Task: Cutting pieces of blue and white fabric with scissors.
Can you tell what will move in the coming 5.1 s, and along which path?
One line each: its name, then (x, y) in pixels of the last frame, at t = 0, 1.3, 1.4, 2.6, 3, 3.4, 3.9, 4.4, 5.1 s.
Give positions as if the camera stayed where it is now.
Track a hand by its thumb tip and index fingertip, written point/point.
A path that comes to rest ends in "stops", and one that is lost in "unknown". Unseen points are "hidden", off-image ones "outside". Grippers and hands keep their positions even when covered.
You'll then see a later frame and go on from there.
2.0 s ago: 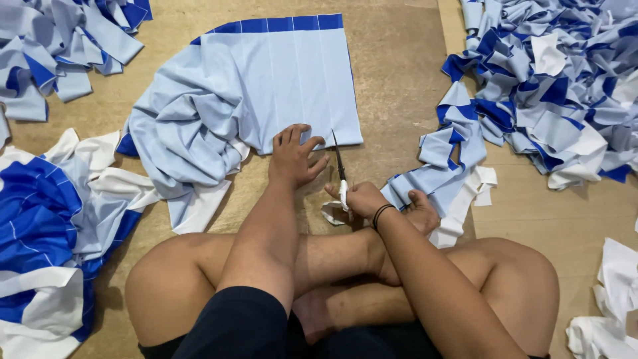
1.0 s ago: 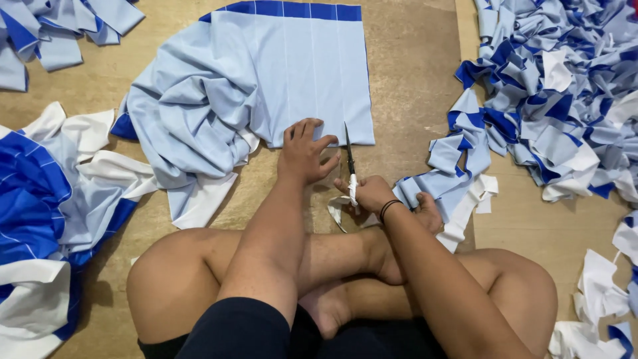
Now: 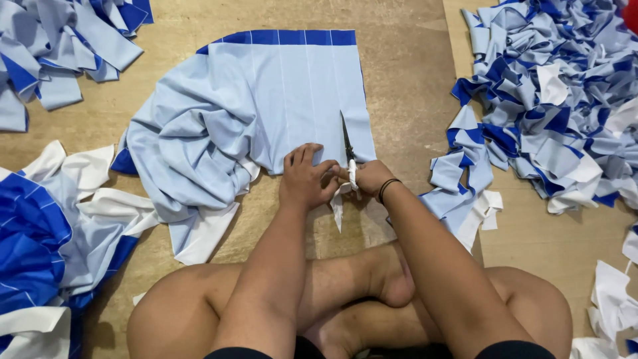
scissors with white wrapped handles: (351, 157) (342, 106) (342, 101) (337, 71) (338, 59) (421, 110) (381, 180) (353, 222) (330, 215)
light blue fabric strip with dark blue end: (363, 125) (363, 125) (363, 125) (363, 125) (363, 125) (442, 92) (412, 175) stops
left hand: (332, 180)/(333, 165) (334, 178)/(332, 166) (333, 178)/(331, 166) (334, 178)/(332, 163) (336, 177)/(335, 162) (339, 181)/(335, 164) (332, 170)/(324, 172) (311, 172)/(307, 164) (311, 168)/(303, 161)
right hand: (334, 169)/(345, 186) (327, 114)/(343, 134) (325, 109)/(343, 129) (319, 84)/(341, 100) (319, 76)/(344, 90) (410, 99)/(421, 124) (375, 197)/(387, 198) (343, 240)/(370, 257) (314, 227)/(330, 250)

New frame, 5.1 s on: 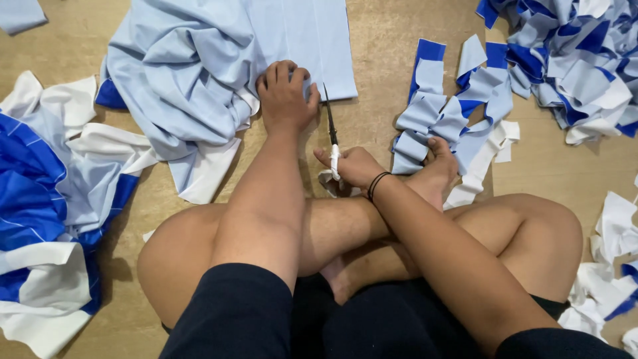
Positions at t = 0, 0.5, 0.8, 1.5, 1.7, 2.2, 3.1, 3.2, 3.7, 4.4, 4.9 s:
scissors with white wrapped handles: (334, 141) (333, 141) (333, 132) (332, 112) (331, 98) (329, 96) (327, 81) (326, 81) (329, 78) (329, 57) (324, 48)
right hand: (317, 153)/(332, 177) (313, 155)/(331, 177) (316, 146)/(332, 169) (313, 131)/(333, 149) (312, 118)/(335, 139) (310, 108)/(321, 113) (309, 89)/(318, 119) (310, 90)/(318, 119) (315, 86)/(325, 117) (311, 65)/(329, 98) (305, 60)/(328, 82)

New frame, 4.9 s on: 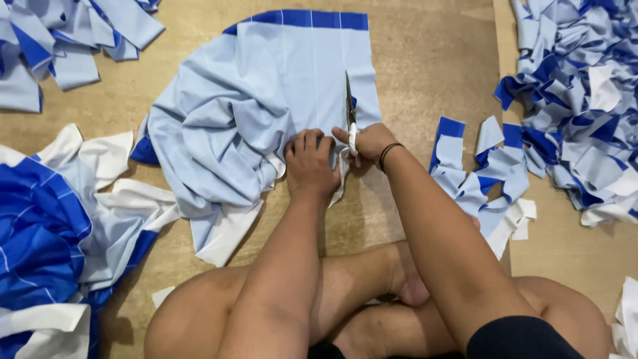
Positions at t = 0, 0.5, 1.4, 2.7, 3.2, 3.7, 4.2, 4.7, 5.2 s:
scissors with white wrapped handles: (351, 119) (346, 110) (346, 104) (340, 72) (340, 58) (340, 43) (364, 95) (406, 193) (412, 166)
left hand: (340, 159)/(330, 141) (335, 164)/(324, 145) (336, 163)/(325, 147) (334, 161)/(323, 148) (333, 159)/(323, 145) (332, 162)/(322, 147) (339, 159)/(330, 146) (341, 170)/(332, 158) (338, 170)/(332, 158)
right hand: (333, 129)/(351, 148) (326, 119)/(349, 144) (327, 109)/(346, 140) (321, 77)/(337, 100) (318, 68)/(338, 88) (316, 52)/(337, 81) (333, 107)/(352, 134) (390, 215)/(411, 192) (385, 191)/(413, 168)

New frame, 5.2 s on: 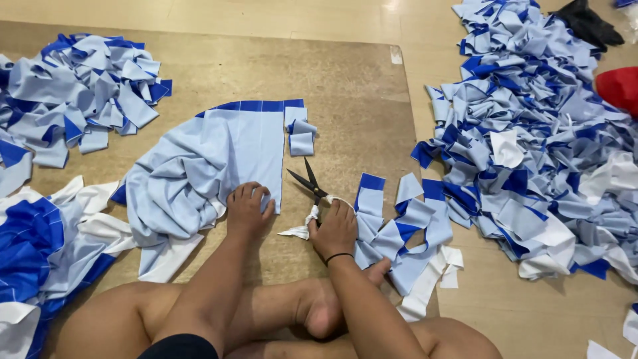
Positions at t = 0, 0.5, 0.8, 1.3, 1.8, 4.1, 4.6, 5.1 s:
scissors with white wrapped handles: (318, 192) (316, 190) (318, 189) (310, 191) (294, 203) stops
light blue fabric strip with dark blue end: (299, 129) (299, 129) (299, 129) (295, 129) (342, 194) hidden hidden hidden
bunch of blue fabric strips: (417, 224) (417, 224) (417, 224) (417, 224) (387, 230) (498, 182) (474, 162) hidden
left hand: (272, 202)/(266, 193) (272, 202)/(267, 193) (272, 199)/(267, 190) (307, 147)/(302, 124) (351, 197)/(348, 187) (408, 328)/(419, 251) stops
right hand: (312, 219)/(335, 198) (324, 203)/(327, 207) (329, 207)/(329, 208) (325, 204)/(325, 204) (344, 239)/(352, 238) (500, 201)/(524, 192) (475, 160)/(478, 160) (623, 215)/(626, 215)

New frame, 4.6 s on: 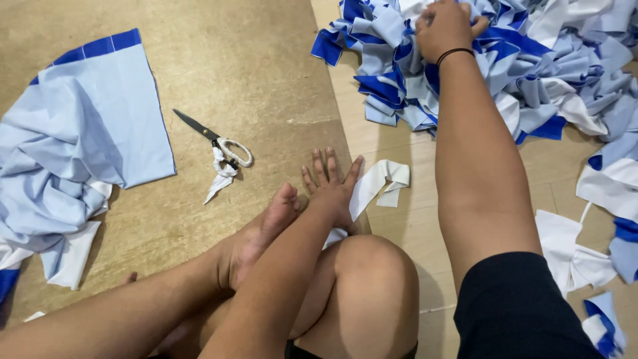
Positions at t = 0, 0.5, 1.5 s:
white fabric strip: (373, 183) (373, 183) (387, 230)
royal blue and white fabric scrap: hidden (513, 76) (482, 198)
right hand: (422, 19)/(426, 18) (604, 39)/(610, 38) (398, 248)/(406, 227)

